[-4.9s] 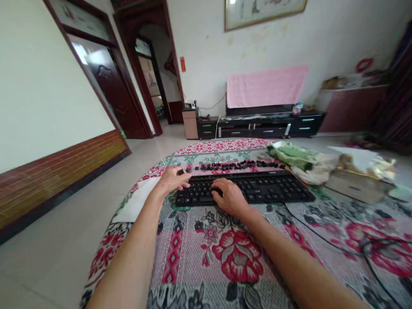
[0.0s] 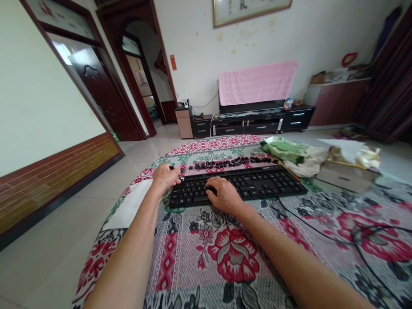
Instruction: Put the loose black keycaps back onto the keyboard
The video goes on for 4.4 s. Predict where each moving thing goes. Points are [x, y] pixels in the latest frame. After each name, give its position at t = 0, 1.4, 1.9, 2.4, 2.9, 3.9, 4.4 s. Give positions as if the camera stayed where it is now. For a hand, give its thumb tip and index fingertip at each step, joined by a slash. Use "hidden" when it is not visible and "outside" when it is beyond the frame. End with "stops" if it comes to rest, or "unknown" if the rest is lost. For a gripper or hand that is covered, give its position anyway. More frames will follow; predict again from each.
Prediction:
black-handled keycap puller: [173, 168] [182, 159] [181, 157] [182, 162] [181, 166] [184, 173] [180, 173]
black keycap: [182, 178] [187, 167] hidden hidden hidden hidden hidden
left hand: [178, 171]/[179, 174] [188, 160]/[185, 165] [187, 158]/[184, 163] [188, 162]/[186, 168] [188, 170]/[187, 174] [192, 178]/[190, 180] [189, 179]/[188, 181]

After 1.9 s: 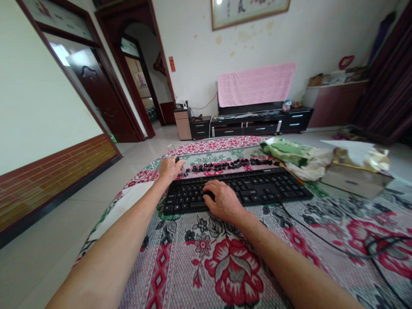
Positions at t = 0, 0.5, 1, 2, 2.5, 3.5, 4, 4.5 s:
black-handled keycap puller: [177, 160] [179, 164] [176, 169] [180, 177] [176, 176] [180, 179] [181, 175] [188, 174]
left hand: [184, 160]/[181, 166] [185, 165]/[183, 171] [185, 173]/[183, 177] [188, 182]/[187, 184] [185, 183]/[184, 186] [183, 188]/[186, 189] [180, 189]/[182, 192] [179, 202]/[181, 192]
right hand: [206, 195]/[202, 192] [206, 195]/[202, 192] [206, 195]/[202, 192] [206, 196]/[202, 192] [206, 195]/[202, 192] [189, 181]/[187, 172] [180, 183]/[179, 181] [182, 180]/[183, 178]

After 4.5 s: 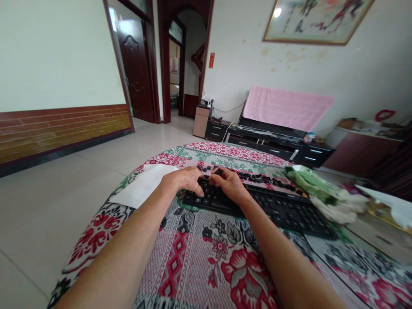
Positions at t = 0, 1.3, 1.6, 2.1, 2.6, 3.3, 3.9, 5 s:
black-handled keycap puller: [218, 173] [210, 174] [211, 172] [224, 161] [217, 162] [217, 161] [239, 163] [237, 165]
left hand: [202, 196]/[203, 187] [201, 196]/[202, 184] [201, 195]/[203, 186] [201, 196]/[204, 182] [201, 196]/[205, 180] [201, 196]/[204, 180] [202, 180]/[205, 175] [204, 170]/[206, 165]
right hand: [212, 176]/[211, 175] [207, 179]/[204, 181] [207, 176]/[205, 180] [217, 165]/[217, 167] [212, 165]/[212, 165] [213, 165]/[212, 164] [232, 164]/[233, 164] [231, 167]/[231, 166]

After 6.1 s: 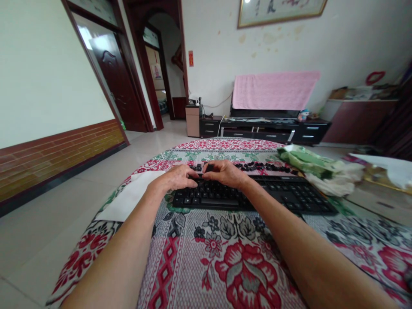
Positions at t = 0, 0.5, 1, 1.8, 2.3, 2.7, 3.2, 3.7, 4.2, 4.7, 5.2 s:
black-handled keycap puller: [209, 168] [204, 171] [205, 169] [209, 166] [222, 158] [226, 158] [229, 156] [229, 156] [227, 157] [215, 167] [208, 170]
left hand: [196, 186]/[200, 181] [193, 190]/[199, 181] [194, 191]/[201, 181] [202, 182]/[200, 181] [201, 184]/[202, 184] [199, 173]/[200, 173] [204, 168]/[204, 168] [204, 170]/[206, 169] [201, 165]/[203, 164] [200, 178]/[200, 177] [199, 178]/[200, 178]
right hand: [204, 177]/[205, 176] [201, 177]/[199, 179] [200, 175]/[200, 176] [204, 173]/[203, 172] [215, 161]/[216, 161] [217, 160]/[220, 159] [221, 157]/[223, 156] [220, 158]/[222, 157] [220, 158]/[221, 158] [210, 175]/[210, 174] [206, 177]/[205, 178]

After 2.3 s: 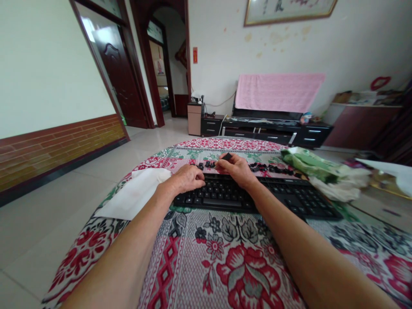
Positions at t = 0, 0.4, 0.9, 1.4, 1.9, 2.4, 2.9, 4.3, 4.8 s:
black-handled keycap puller: [226, 158] [229, 158] [232, 156] [233, 156] [231, 157] [218, 166] [211, 169] [222, 162] [234, 158]
left hand: [203, 183]/[204, 184] [201, 172]/[202, 172] [206, 167]/[206, 167] [206, 169]/[208, 168] [203, 164]/[205, 163] [202, 177]/[202, 176] [201, 177]/[202, 177] [210, 177]/[209, 179] [207, 172]/[207, 171]
right hand: [218, 161]/[220, 160] [220, 160]/[223, 159] [225, 157]/[227, 156] [224, 158]/[225, 156] [223, 158]/[225, 158] [213, 175]/[213, 174] [209, 177]/[207, 178] [214, 166]/[215, 166] [226, 160]/[227, 159]

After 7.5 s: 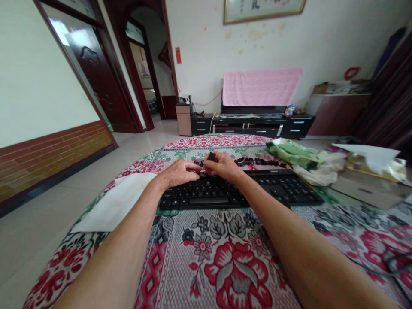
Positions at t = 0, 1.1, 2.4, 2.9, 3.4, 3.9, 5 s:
black-handled keycap puller: [211, 158] [227, 152] [224, 153] [224, 153] [224, 153] [224, 153] [212, 163]
black keycap: [200, 173] [200, 167] [204, 167] [203, 166] [205, 165] [204, 165] hidden
left hand: [197, 177]/[204, 171] [197, 167]/[199, 169] [203, 169]/[204, 169] [202, 170]/[204, 168] [205, 169]/[205, 167] [202, 169]/[203, 167] [203, 174]/[202, 173]
right hand: [204, 163]/[205, 164] [219, 155]/[219, 155] [217, 156]/[217, 156] [216, 156]/[216, 156] [217, 156]/[216, 156] [217, 156]/[216, 156] [207, 172]/[207, 170]

